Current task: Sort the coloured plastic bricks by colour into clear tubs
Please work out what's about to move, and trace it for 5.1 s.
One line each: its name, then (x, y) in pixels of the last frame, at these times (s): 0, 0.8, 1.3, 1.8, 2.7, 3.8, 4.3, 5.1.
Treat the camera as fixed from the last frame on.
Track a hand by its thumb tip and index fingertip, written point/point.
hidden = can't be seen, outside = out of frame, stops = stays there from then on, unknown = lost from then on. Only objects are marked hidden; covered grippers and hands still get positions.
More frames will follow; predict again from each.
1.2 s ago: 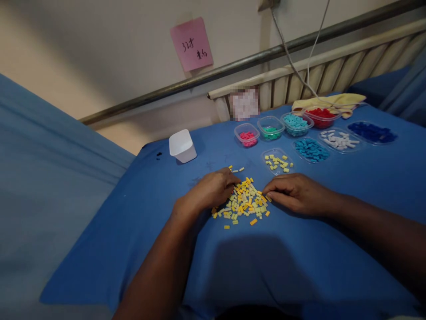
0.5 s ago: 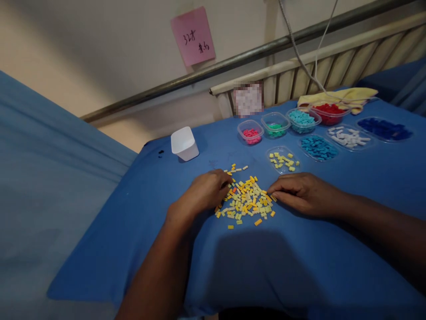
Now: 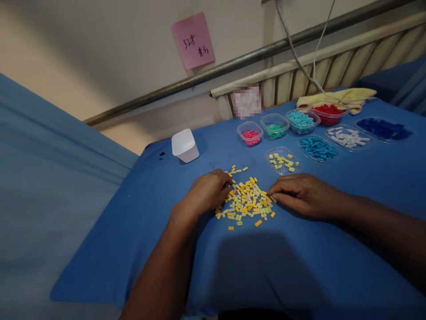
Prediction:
small pale yellow brick: hidden hidden hidden hidden (236, 181) (275, 153) hidden hidden
left hand: (226, 189)/(230, 187) (233, 188)/(242, 184) (236, 189)/(242, 186) (237, 188)/(243, 188) (236, 183)/(237, 183) (269, 155)/(274, 156) (213, 179)/(216, 179) (221, 197)/(229, 190)

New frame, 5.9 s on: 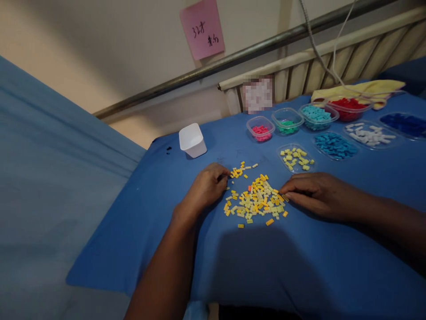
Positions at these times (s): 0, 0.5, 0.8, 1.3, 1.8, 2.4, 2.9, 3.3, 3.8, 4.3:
pile of yellow bricks: (258, 200) (258, 200) (258, 200) (258, 200) (258, 200) (264, 194) (252, 191) stops
small pale yellow brick: hidden hidden hidden hidden hidden hidden hidden (279, 210) (297, 167) hidden
left hand: (225, 178)/(232, 178) (270, 170)/(272, 170) (285, 151)/(293, 147) (269, 151)/(275, 152) (244, 195)/(247, 199) (264, 188)/(258, 166) (215, 157)/(224, 160) (221, 157)/(225, 166) (219, 157)/(225, 161) (222, 158)/(226, 159)
right hand: (287, 196)/(280, 199) (284, 193)/(278, 197) (284, 192)/(277, 196) (307, 159)/(301, 160) (305, 164)/(297, 163) (287, 202)/(279, 203) (282, 213)/(283, 216) (284, 210)/(284, 216) (307, 166)/(305, 165) (271, 187)/(271, 191)

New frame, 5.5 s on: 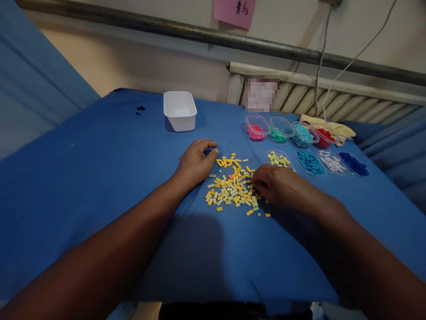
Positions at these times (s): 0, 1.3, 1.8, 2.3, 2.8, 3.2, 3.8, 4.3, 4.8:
right hand: (257, 184)/(252, 188) (285, 166)/(279, 165) (267, 193)/(263, 196) (255, 188)/(249, 191) (286, 162)/(282, 159) (256, 213)/(252, 207) (255, 219)/(251, 211) (260, 215)/(254, 216) (255, 217)/(249, 222)

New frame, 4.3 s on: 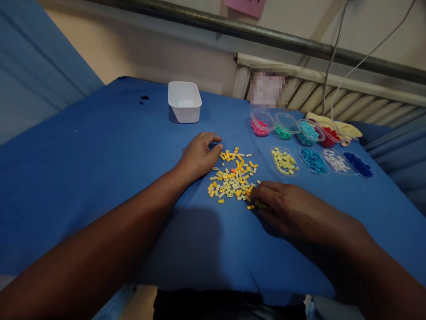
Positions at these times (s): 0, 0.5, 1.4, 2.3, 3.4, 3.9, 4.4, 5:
left hand: (221, 147)/(222, 143) (221, 147)/(223, 143) (220, 146)/(221, 142) (220, 146)/(222, 143) (224, 178)/(228, 182) (215, 149)/(220, 149) stops
right hand: (260, 210)/(254, 210) (256, 210)/(249, 215) (294, 154)/(292, 151) (293, 157)/(287, 153) (263, 194)/(255, 191) (258, 191)/(252, 192) (257, 188)/(250, 188) (283, 170)/(277, 170)

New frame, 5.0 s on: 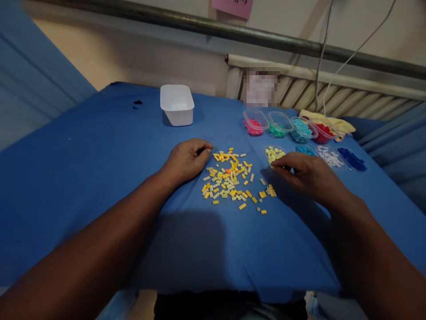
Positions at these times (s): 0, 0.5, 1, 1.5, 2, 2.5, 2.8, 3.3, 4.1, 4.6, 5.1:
small pale yellow brick: hidden hidden hidden (219, 197) (250, 168) (282, 161) (279, 163) hidden hidden hidden hidden
right hand: (276, 169)/(271, 169) (238, 203)/(231, 203) (228, 197)/(225, 198) (222, 204)/(227, 209) (257, 169)/(253, 171) (281, 162)/(283, 164) (283, 162)/(281, 165) (260, 167)/(256, 167) (210, 199)/(213, 204) (228, 191)/(225, 196) (235, 191)/(230, 195)

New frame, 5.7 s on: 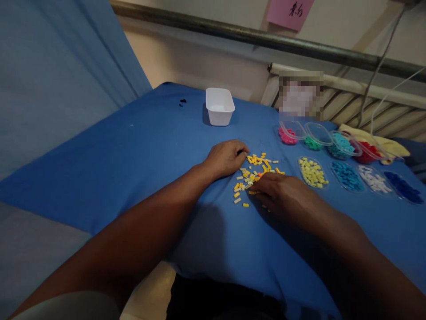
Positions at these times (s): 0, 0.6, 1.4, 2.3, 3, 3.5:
left hand: (242, 154)/(249, 154) (243, 154)/(249, 154) (249, 162)/(252, 164) (246, 181)/(253, 185) (245, 182)/(242, 187) (244, 181)/(239, 184)
right hand: (257, 193)/(251, 197) (265, 182)/(262, 181) (316, 163)/(309, 159) (272, 183)/(265, 183) (322, 164)/(314, 160) (315, 159)/(306, 155)

